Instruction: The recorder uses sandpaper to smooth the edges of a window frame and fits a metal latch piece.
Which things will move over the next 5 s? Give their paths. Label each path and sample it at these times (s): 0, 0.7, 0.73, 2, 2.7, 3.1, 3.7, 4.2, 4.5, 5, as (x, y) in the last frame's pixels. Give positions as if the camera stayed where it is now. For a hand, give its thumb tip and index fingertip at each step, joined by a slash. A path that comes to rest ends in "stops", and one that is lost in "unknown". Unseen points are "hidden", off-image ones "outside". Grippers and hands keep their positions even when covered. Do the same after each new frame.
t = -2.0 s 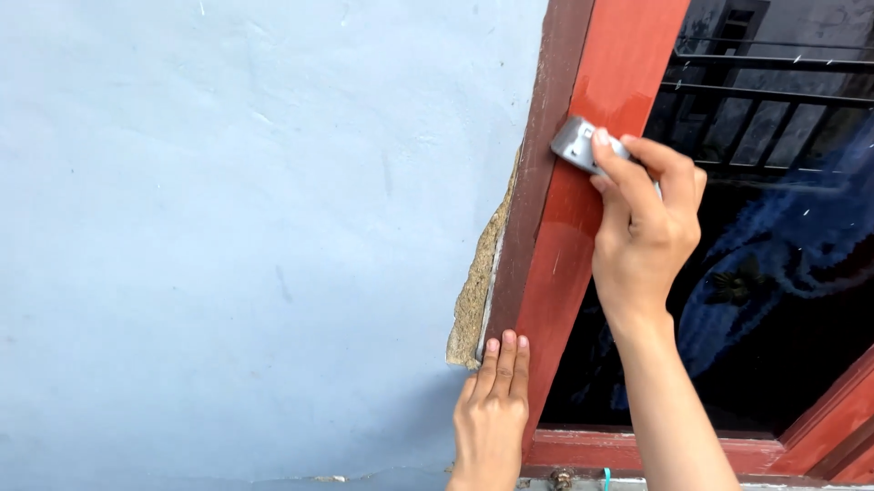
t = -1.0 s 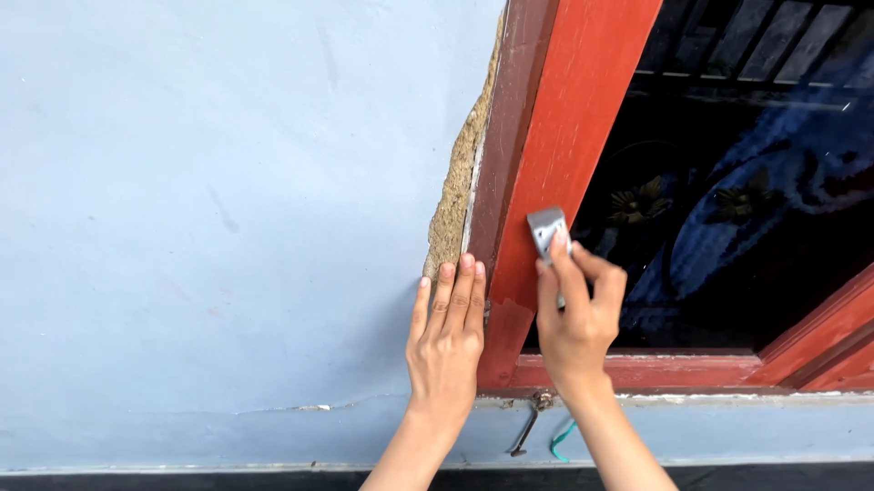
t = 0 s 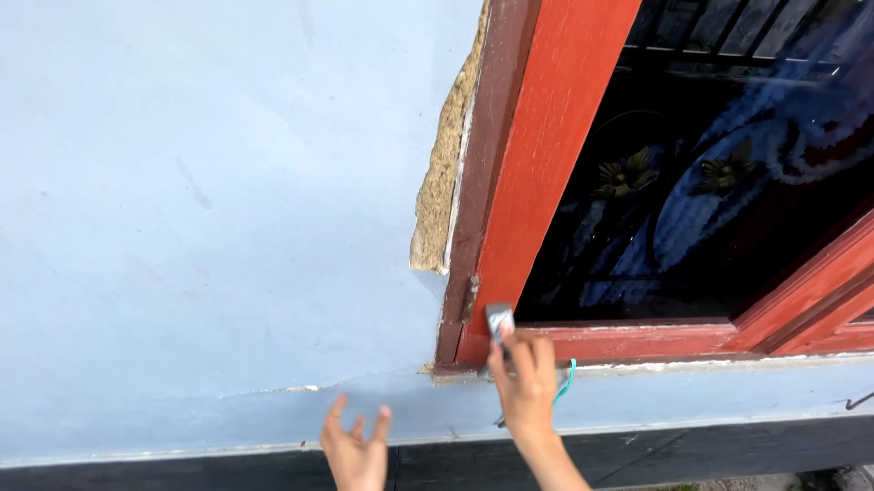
folded sandpaper strip, reddish-brown with grey printed backing: (501, 327) (505, 391) (519, 390) (485, 335) (472, 369) (540, 373) (503, 364) (538, 366) (473, 394) (464, 456)
left hand: (386, 408)/(337, 393) (441, 441)/(415, 410) (433, 446)/(411, 414) (411, 416)/(407, 398) (429, 423)/(412, 392) (408, 413)/(395, 370) (420, 398)/(396, 342) (407, 404)/(399, 340) (399, 413)/(400, 341) outside
right hand: (497, 349)/(504, 332) (507, 403)/(514, 381) (510, 411)/(516, 387) (473, 360)/(487, 334) (470, 388)/(474, 362) (544, 369)/(564, 356) (515, 367)/(530, 354) (548, 372)/(562, 362) (495, 387)/(493, 372) (464, 440)/(441, 444)

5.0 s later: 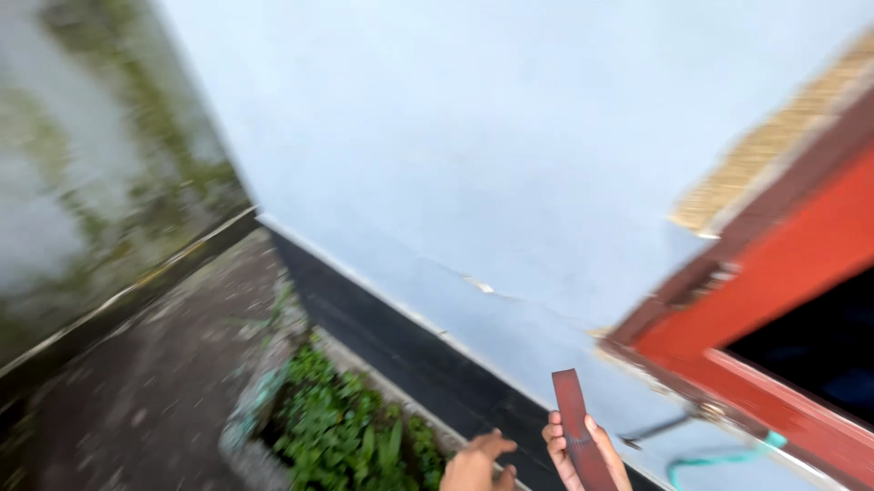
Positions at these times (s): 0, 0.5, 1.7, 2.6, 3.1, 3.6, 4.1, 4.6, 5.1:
folded sandpaper strip, reddish-brown with grey printed backing: (579, 430) (422, 425) (67, 236) hidden hidden (376, 72) (404, 30) (434, 14) outside
left hand: (505, 467)/(508, 438) (395, 478)/(383, 443) (58, 238)/(71, 233) unknown
right hand: (588, 416)/(561, 405) (431, 408)/(425, 390) (70, 228)/(76, 228) unknown

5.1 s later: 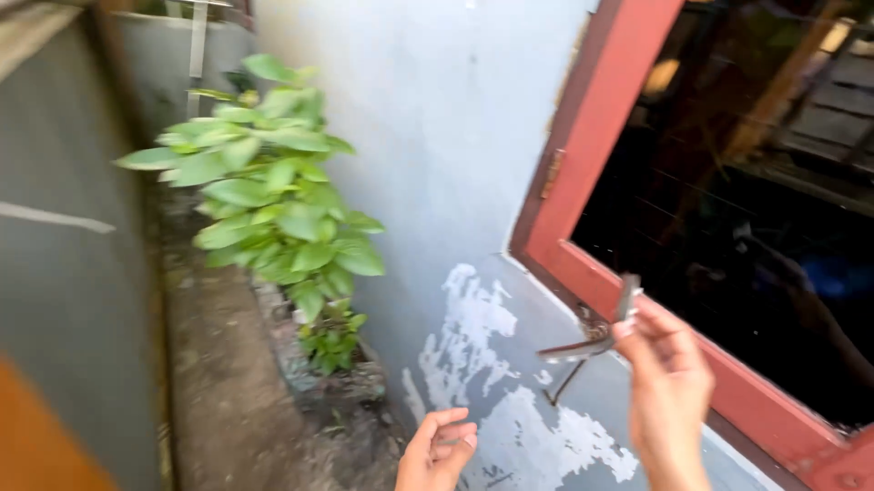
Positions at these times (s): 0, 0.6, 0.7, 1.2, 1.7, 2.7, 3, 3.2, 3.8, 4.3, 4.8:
folded sandpaper strip, reddish-brown with grey printed backing: (606, 331) (786, 244) (715, 201) (788, 263) (640, 165) (660, 243) (599, 163) (631, 108) (620, 99) (549, 223) (569, 202)
left hand: (472, 439)/(463, 414) (509, 279)/(517, 271) (510, 270)/(519, 261) (543, 228)/(555, 212) (549, 243)/(558, 217) (544, 247)/(558, 224) (529, 235)/(538, 208) (531, 262)/(541, 244) (528, 254)/(533, 234) (519, 239)/(522, 226) (504, 239)/(510, 228)
right hand: (623, 329)/(637, 303) (757, 254)/(803, 244) (696, 211)/(717, 198) (774, 273)/(798, 263) (621, 182)/(629, 165) (651, 242)/(694, 243) (591, 174)/(609, 152) (641, 126)/(641, 85) (624, 119)/(620, 84) (543, 242)/(550, 208) (564, 220)/(581, 193)

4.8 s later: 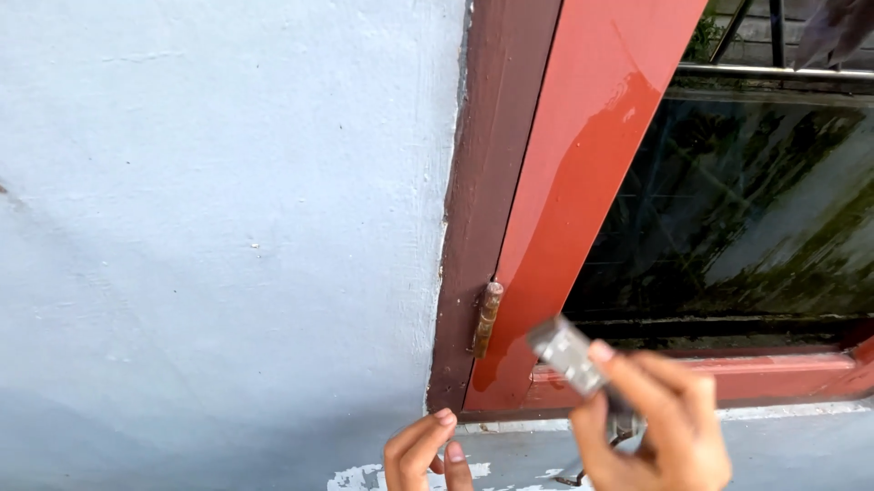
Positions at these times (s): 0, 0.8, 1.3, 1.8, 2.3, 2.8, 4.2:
folded sandpaper strip, reddish-brown with grey printed backing: (574, 360) (547, 409) (537, 392) (550, 334) (544, 414) (490, 434) (536, 428)
left hand: (448, 443)/(444, 422) (459, 442)/(463, 412) (475, 437)/(481, 412) (483, 436)/(486, 420) (447, 441)/(449, 419) (476, 435)/(477, 416) (460, 447)/(465, 428)
right hand: (593, 396)/(608, 348) (542, 428)/(542, 401) (511, 419)/(540, 382) (542, 373)/(558, 330) (536, 455)/(543, 414) (480, 457)/(486, 432) (532, 467)/(534, 443)

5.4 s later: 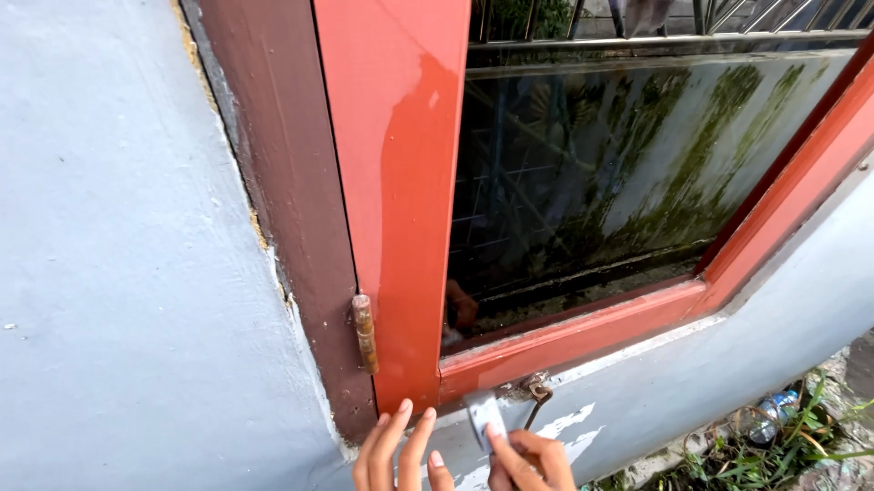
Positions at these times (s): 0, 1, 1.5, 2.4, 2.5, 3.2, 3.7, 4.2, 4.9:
folded sandpaper strip, reddish-brown with grey printed backing: (486, 421) (506, 411) (498, 400) (576, 342) (489, 366) (467, 379) (611, 346) (637, 329) (725, 307)
left hand: (428, 449)/(428, 417) (466, 435)/(467, 386) (457, 419)/(465, 385) (439, 439)/(440, 395) (425, 430)/(431, 396) (419, 448)/(423, 405) (449, 437)/(465, 404) (493, 415)/(502, 375) (513, 410)/(504, 361)
right hand: (500, 454)/(494, 431) (511, 446)/(508, 420) (501, 432)/(509, 400) (564, 373)/(570, 330) (479, 407)/(480, 362) (484, 426)/(468, 379) (615, 359)/(627, 314) (635, 360)/(626, 325) (694, 332)/(701, 300)

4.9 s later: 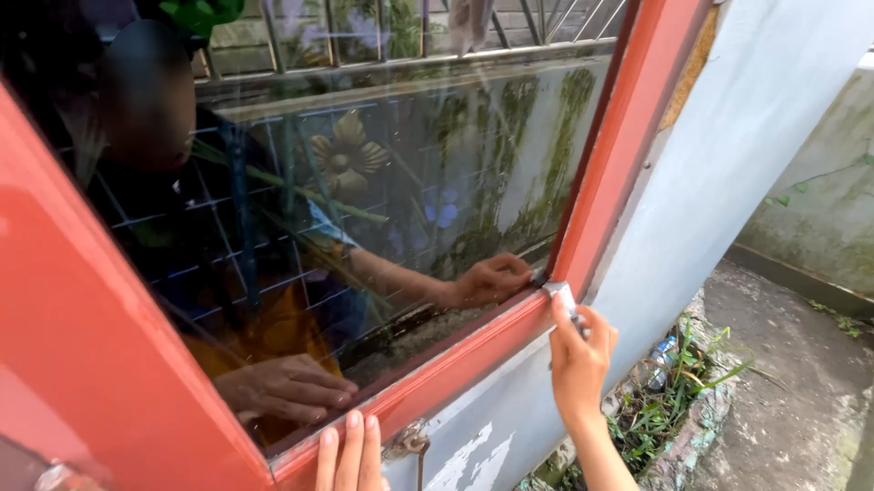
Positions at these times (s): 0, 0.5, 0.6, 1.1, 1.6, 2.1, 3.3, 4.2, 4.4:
folded sandpaper strip, reddish-brown with grey printed backing: (567, 307) (555, 342) (543, 341) (555, 347) (547, 353) (538, 381) (506, 393) (419, 461) (449, 438)
left hand: (382, 476)/(368, 421) (375, 472)/(363, 422) (375, 473)/(365, 424) (381, 483)/(366, 431) (372, 468)/(367, 421) (368, 465)/(369, 426) outside outside/(306, 474) outside/(302, 478)
right hand: (549, 336)/(545, 306) (558, 339)/(579, 309) (545, 331)/(562, 309) (555, 337)/(563, 313) (551, 343)/(559, 321) (547, 376)/(553, 349) (511, 383)/(529, 347) (430, 483)/(429, 441) (449, 426)/(468, 393)

